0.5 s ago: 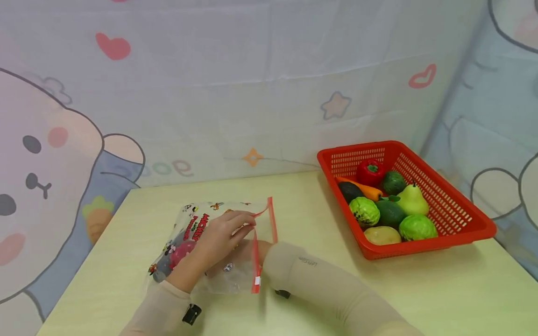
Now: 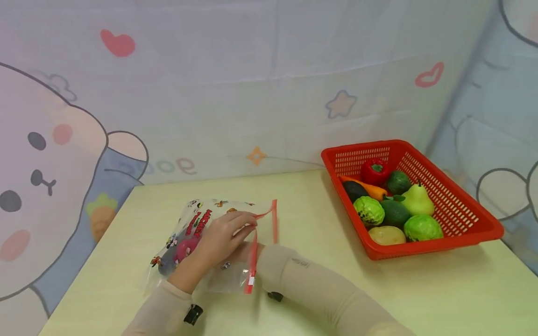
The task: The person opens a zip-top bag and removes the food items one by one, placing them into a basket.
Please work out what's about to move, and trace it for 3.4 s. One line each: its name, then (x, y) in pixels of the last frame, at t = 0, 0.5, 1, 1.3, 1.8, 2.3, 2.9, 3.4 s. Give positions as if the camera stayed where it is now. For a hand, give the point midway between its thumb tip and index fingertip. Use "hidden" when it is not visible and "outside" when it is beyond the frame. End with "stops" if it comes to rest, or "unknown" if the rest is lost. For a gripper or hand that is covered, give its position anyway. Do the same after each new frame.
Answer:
dark red bell pepper: (204, 253) (222, 255) (268, 244) (317, 214) (422, 189) (438, 216) (436, 222) hidden

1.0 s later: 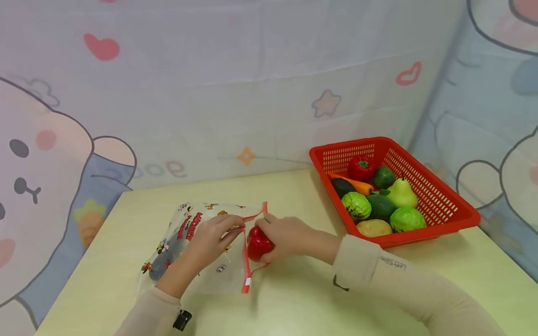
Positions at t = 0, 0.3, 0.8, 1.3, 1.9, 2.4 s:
dark red bell pepper: (260, 243) (306, 210) (405, 182) (421, 208) (420, 213) hidden
right hand: (259, 239) (301, 209) (396, 186) (412, 204) (403, 202) unknown

